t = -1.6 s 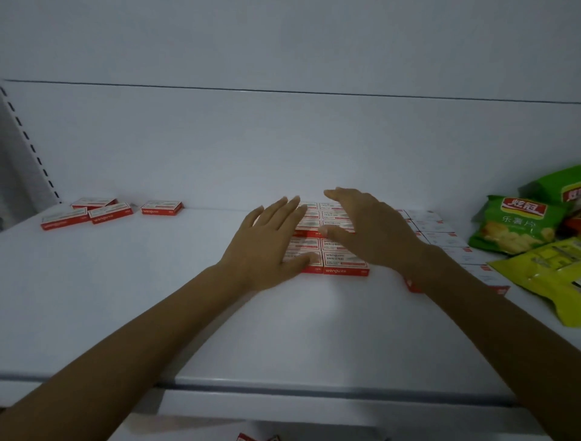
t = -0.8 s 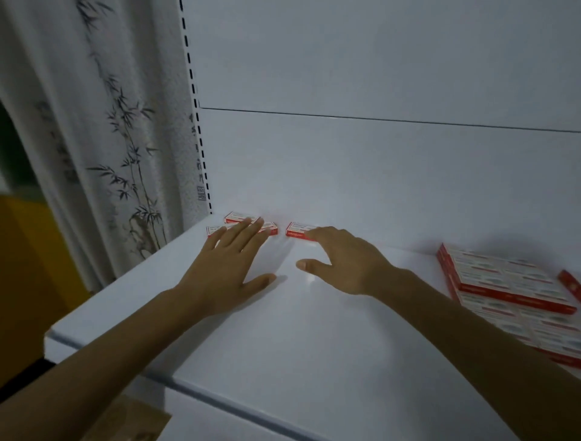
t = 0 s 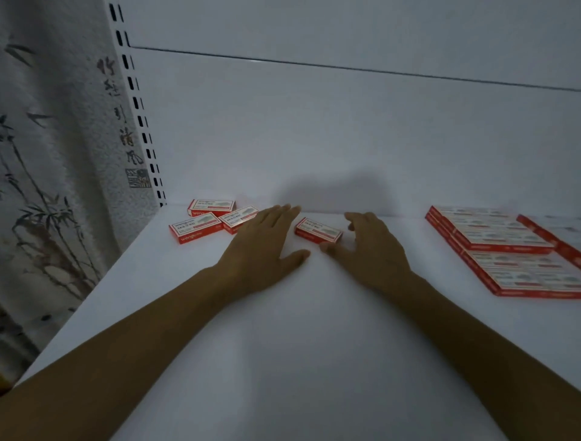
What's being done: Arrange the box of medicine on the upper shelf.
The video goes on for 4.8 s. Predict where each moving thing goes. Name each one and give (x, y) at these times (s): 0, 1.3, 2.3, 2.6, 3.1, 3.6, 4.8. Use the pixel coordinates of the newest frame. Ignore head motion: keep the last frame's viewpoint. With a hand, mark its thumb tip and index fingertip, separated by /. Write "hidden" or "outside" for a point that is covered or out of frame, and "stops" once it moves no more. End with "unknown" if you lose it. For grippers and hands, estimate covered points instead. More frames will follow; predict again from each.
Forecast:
small red and white medicine box: (319, 231) (338, 190) (523, 243) (491, 269) (493, 266) (502, 260) (505, 257)
left hand: (309, 248)/(300, 202) (337, 232)/(315, 155) outside/(542, 220) (567, 311)/(541, 234) (554, 306)/(534, 241) (552, 305)/(524, 238) (358, 282)/(336, 219)
right hand: (321, 241)/(342, 214) (351, 210)/(361, 177) (574, 266)/(566, 233) (538, 284)/(525, 248) (540, 297)/(511, 277) (562, 301)/(506, 261) (384, 270)/(370, 226)

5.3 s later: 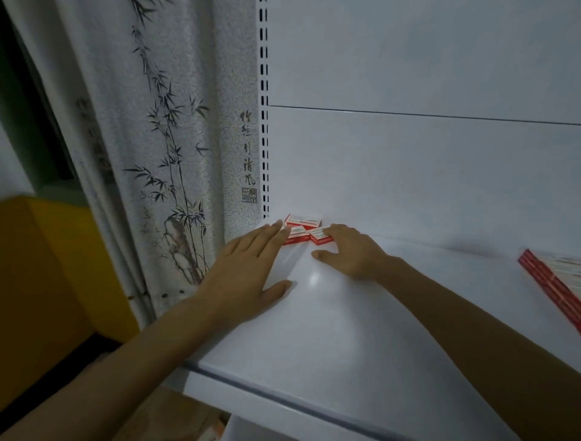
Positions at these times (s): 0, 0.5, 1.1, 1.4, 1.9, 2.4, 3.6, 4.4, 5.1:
small red and white medicine box: (321, 236) (343, 271) (349, 235) (350, 227) (451, 207) outside outside hidden hidden
left hand: (294, 278)/(287, 226) (334, 277)/(331, 224) (334, 265)/(322, 208) (336, 267)/(324, 207) (453, 272)/(439, 186) outside outside outside (273, 268)/(264, 222)
right hand: (311, 250)/(322, 226) (336, 275)/(346, 246) (339, 247)/(356, 219) (341, 236)/(357, 224) (483, 218)/(456, 227) outside outside outside (281, 248)/(290, 219)

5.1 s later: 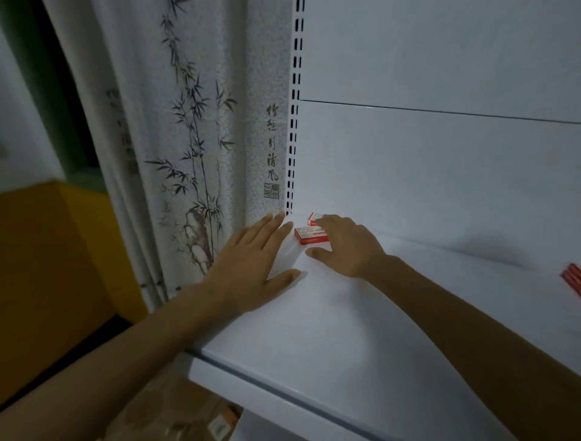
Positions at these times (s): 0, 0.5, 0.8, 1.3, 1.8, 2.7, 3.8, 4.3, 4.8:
small red and white medicine box: (311, 235) (347, 263) (352, 265) (349, 261) (445, 227) outside outside stops
left hand: (298, 269)/(290, 220) (343, 275)/(332, 226) (342, 273)/(336, 228) (343, 273)/(334, 228) (438, 254)/(425, 180) outside outside outside outside
right hand: (305, 247)/(315, 218) (348, 268)/(351, 254) (346, 274)/(365, 240) (345, 269)/(357, 252) (448, 241)/(462, 223) outside outside outside outside

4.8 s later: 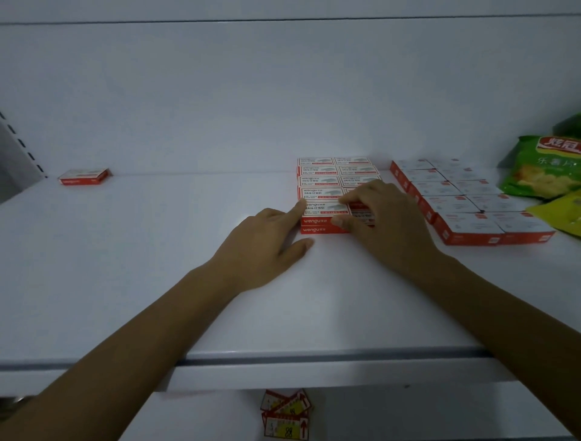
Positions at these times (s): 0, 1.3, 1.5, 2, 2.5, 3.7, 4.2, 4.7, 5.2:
small red and white medicine box: (84, 176) (84, 176) (84, 176) (90, 183) (111, 200) (170, 113) (403, 162) (378, 206) (370, 213)
left hand: (313, 234)/(311, 190) (37, 225)/(51, 179) (49, 207)/(44, 174) (57, 201)/(42, 168) (54, 201)/(66, 194) (110, 129)/(105, 79) (362, 208)/(353, 143) (356, 241)/(342, 204) (357, 239)/(335, 198)
right hand: (333, 215)/(342, 198) (73, 213)/(89, 178) (55, 201)/(69, 176) (65, 195)/(81, 176) (87, 208)/(100, 181) (147, 129)/(155, 88) (416, 183)/(424, 133) (393, 216)/(396, 180) (381, 214)/(383, 186)

